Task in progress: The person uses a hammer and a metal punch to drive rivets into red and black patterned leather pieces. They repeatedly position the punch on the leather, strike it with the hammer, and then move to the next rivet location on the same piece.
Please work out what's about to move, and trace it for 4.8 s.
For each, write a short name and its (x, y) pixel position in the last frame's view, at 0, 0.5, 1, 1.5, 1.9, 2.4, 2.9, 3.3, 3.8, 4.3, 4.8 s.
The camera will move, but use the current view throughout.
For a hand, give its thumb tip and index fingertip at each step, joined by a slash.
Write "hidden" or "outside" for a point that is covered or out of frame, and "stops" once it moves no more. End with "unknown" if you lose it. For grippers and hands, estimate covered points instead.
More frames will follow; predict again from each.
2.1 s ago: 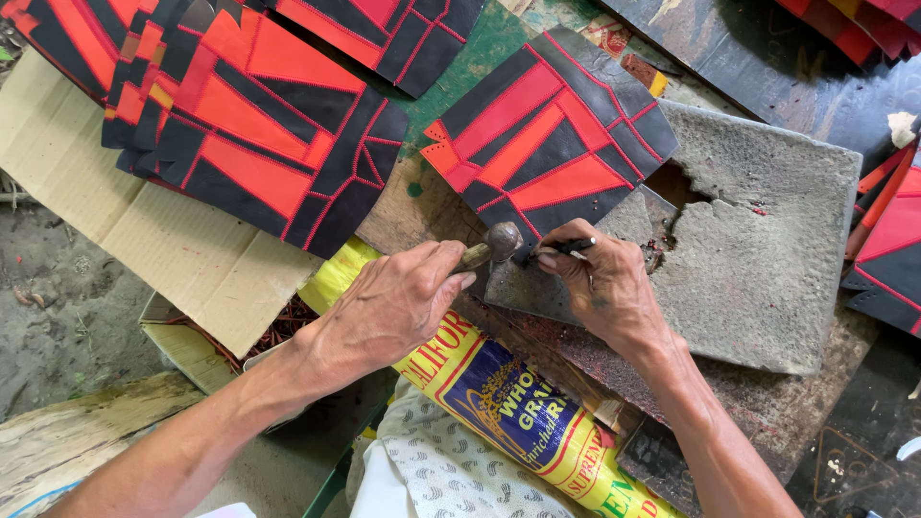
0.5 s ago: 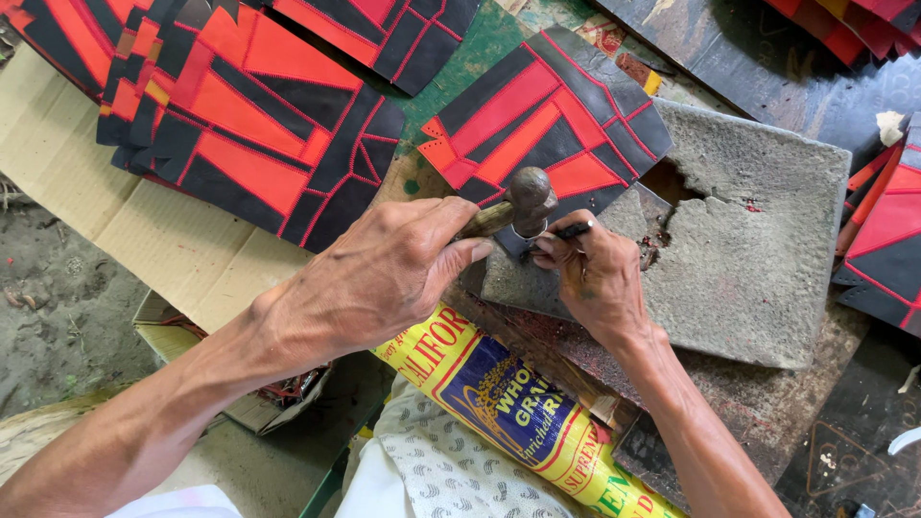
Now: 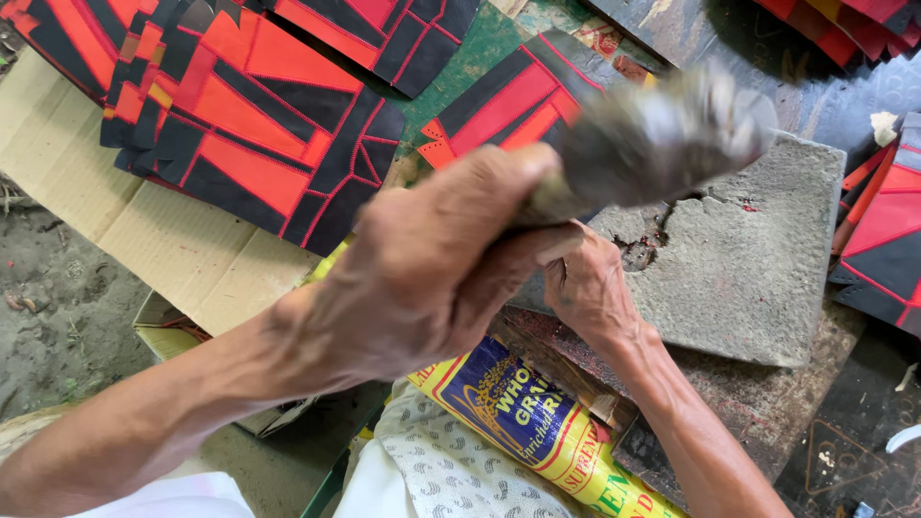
ball-peen hammer with wooden handle: (558, 190) (502, 212) (509, 209) (568, 171) (481, 209) (426, 174) (426, 248) (376, 205) (325, 86) (273, 65) (279, 106)
slim dark metal punch: (569, 231) (575, 228) (567, 235) (552, 234) (575, 220) (536, 384) (635, 277) outside (632, 281) (463, 291) (540, 269)
red and black patchwork leather piece: (518, 115) (518, 115) (518, 115) (518, 115) (518, 115) (554, 149) (605, 216) outside (912, 231) stops
red and black patchwork leather piece: (271, 134) (271, 134) (271, 134) (271, 134) (271, 134) (271, 134) (271, 134) (271, 134) (271, 134) (299, 141) outside
left hand: (553, 232)/(542, 184) (490, 252)/(472, 232) (496, 247)/(481, 224) (562, 218)/(549, 187) (475, 244)/(454, 233) (472, 182)/(439, 171) (474, 265)/(453, 243) (404, 224)/(392, 209) (333, 103)/(317, 92) (300, 88)/(268, 66) (363, 98)/(323, 130)
right hand: (538, 239)/(536, 236) (558, 229)/(561, 229) (549, 237)/(550, 235) (538, 237)/(541, 234) (567, 217)/(561, 222) (525, 392)/(503, 399) (607, 273)/(628, 255) outside (610, 271)/(601, 264) (443, 292)/(439, 283) (581, 247)/(530, 219)

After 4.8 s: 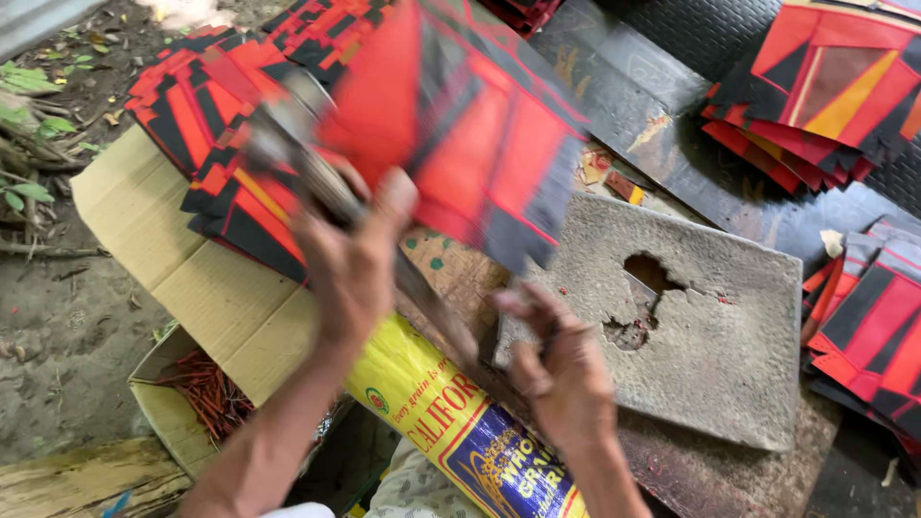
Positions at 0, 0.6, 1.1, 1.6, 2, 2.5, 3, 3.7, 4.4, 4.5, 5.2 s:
ball-peen hammer with wooden handle: (328, 187) (456, 257) (460, 251) (465, 251) (445, 234) (447, 270) (528, 304) (509, 307) (573, 289) (551, 312) (512, 291)
slim dark metal punch: (541, 345) (641, 269) (623, 334) (596, 325) (570, 324) (567, 327) (547, 330) (569, 317) stops
red and black patchwork leather piece: (453, 129) (553, 262) (537, 251) (536, 249) (538, 242) stops
left hand: (399, 186)/(361, 208) (493, 280)/(469, 272) (493, 273)/(468, 269) (497, 274)/(473, 272) (470, 249)/(432, 241) (467, 291)/(438, 285) (540, 335)/(514, 310) (500, 336)/(474, 316) (589, 323)/(571, 299) (538, 329)/(510, 317) (501, 319)/(468, 310)
right hand: (579, 326)/(533, 298) (608, 277)/(640, 237) (600, 343)/(616, 330) (579, 325)/(586, 323) (552, 328)/(559, 328) (545, 330)/(555, 329) (533, 336)/(534, 326) (561, 324)/(555, 319) (546, 336)/(542, 324) (542, 331)/(540, 318) (548, 316)/(552, 320)

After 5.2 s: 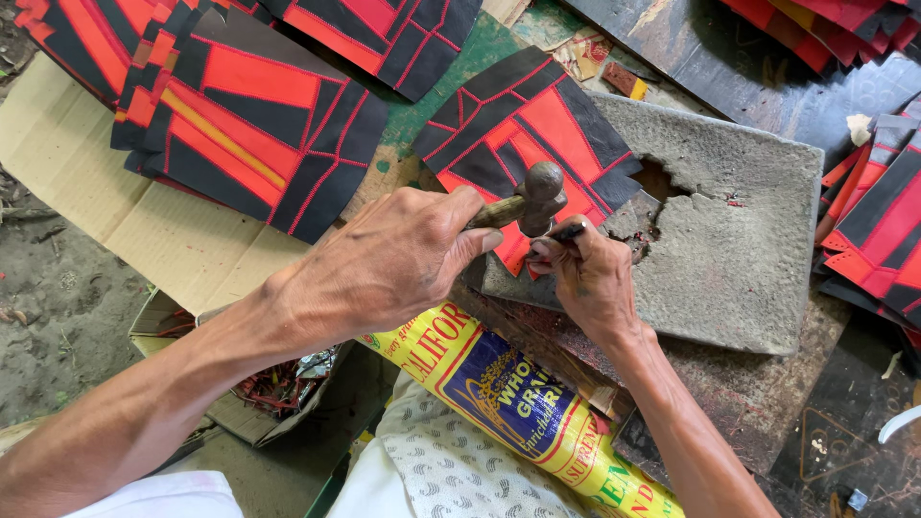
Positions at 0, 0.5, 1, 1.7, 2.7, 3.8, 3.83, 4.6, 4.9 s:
ball-peen hammer with wooden handle: (501, 213) (577, 163) (577, 195) (514, 229) (611, 170) (455, 200) (460, 192) (459, 158) (470, 190)
left hand: (491, 244)/(455, 237) (556, 231)/(572, 178) (567, 242)/(550, 210) (499, 260)/(468, 247) (586, 231)/(577, 188) (489, 230)/(460, 216) (492, 224)/(463, 207) (479, 188)/(442, 183) (486, 224)/(448, 217)
right hand: (543, 237)/(548, 242) (551, 251)/(549, 238) (538, 250)/(537, 244) (557, 232)/(542, 206) (556, 251)/(542, 235) (563, 224)/(560, 230) (561, 224)/(558, 231) (544, 246)/(543, 243) (542, 245)/(543, 244)

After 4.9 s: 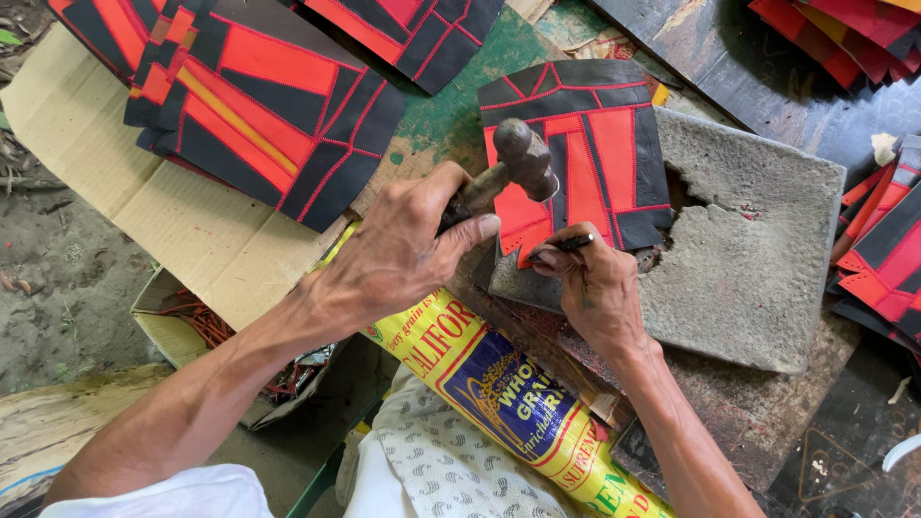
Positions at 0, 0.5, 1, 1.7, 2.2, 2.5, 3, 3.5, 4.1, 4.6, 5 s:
ball-peen hammer with wooden handle: (482, 189) (541, 182) (517, 219) (508, 215) (607, 165) (543, 224) (517, 218) (599, 168) (512, 205) (545, 195) (524, 220)
left hand: (496, 223)/(458, 214) (540, 223)/(523, 189) (504, 254)/(477, 237) (501, 248)/(482, 228) (587, 224)/(571, 179) (532, 252)/(500, 240) (504, 253)/(473, 233) (583, 220)/(568, 176) (496, 238)/(468, 221) (532, 232)/(502, 205) (500, 254)/(473, 241)

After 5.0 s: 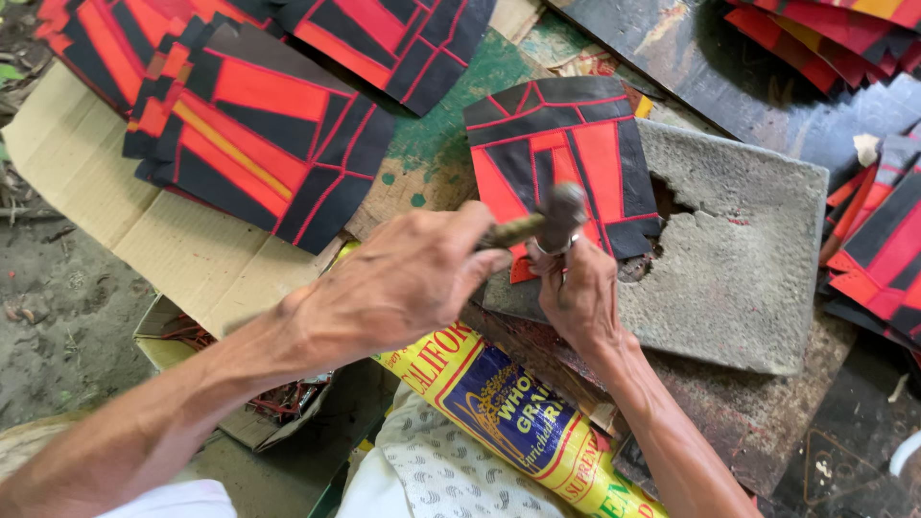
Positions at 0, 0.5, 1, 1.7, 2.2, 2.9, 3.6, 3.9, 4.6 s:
ball-peen hammer with wooden handle: (515, 232) (468, 149) (510, 81) (460, 74) (448, 176) (501, 231) (554, 235) (507, 238) (570, 226)
slim dark metal punch: (561, 256) (526, 367) (614, 285) (564, 256) (560, 254) (561, 248) (571, 241) stops
red and black patchwork leather piece: (561, 170) (555, 176) (544, 173) (541, 159) stops
left hand: (494, 267)/(467, 255) (485, 189)/(466, 168) (492, 113)/(497, 78) (469, 112)/(435, 93) (463, 212)/(417, 198) (491, 268)/(473, 240) (538, 259)/(527, 232) (489, 272)/(469, 252) (549, 252)/(546, 216)
right hand: (542, 241)/(548, 241) (522, 379)/(513, 381) (613, 283)/(602, 278) (548, 254)/(546, 257) (543, 258)/(545, 257) (545, 253)/(534, 233) (533, 260)/(526, 260) (556, 243)/(547, 230) (544, 254)/(532, 251)

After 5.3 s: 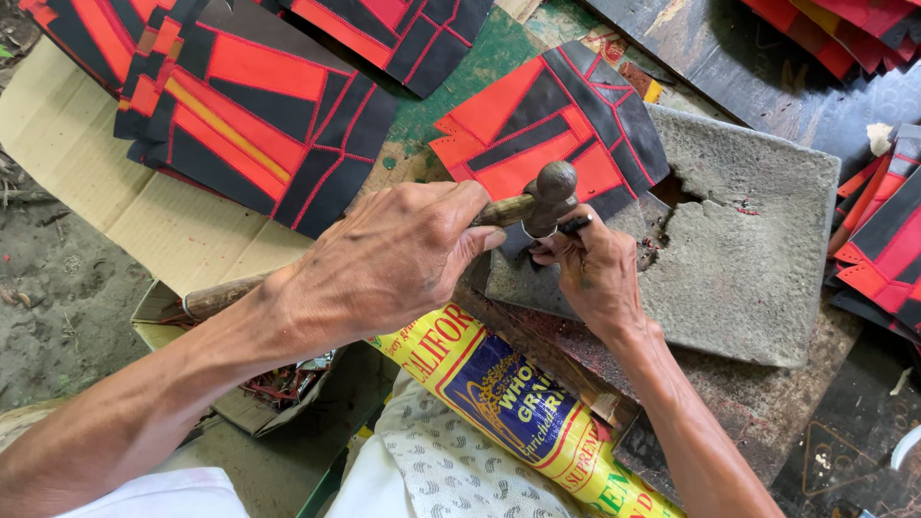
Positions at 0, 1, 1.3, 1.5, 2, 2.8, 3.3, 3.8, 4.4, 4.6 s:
ball-peen hammer with wooden handle: (507, 211) (527, 210) (524, 211) (525, 210) (535, 216) (486, 148) (470, 152) (480, 179) (586, 194) (534, 209)
red and black patchwork leather piece: (550, 141) (550, 141) (550, 141) (550, 141) (550, 141) (586, 146) (581, 139) stops
left hand: (492, 243)/(466, 226) (509, 239)/(481, 224) (508, 241)/(482, 225) (511, 239)/(488, 220) (525, 245)/(497, 231) (507, 184)/(477, 168) (493, 185)/(450, 169) (499, 215)/(458, 200) (587, 230)/(587, 171) (525, 241)/(492, 228)
right hand: (554, 229)/(554, 227) (561, 224)/(550, 216) (557, 225)/(549, 214) (553, 226)/(547, 219) (557, 231)/(552, 224) (561, 236)/(563, 232) (553, 235)/(556, 235) (542, 232)/(548, 233) (549, 242)/(531, 237) (547, 236)/(543, 221)

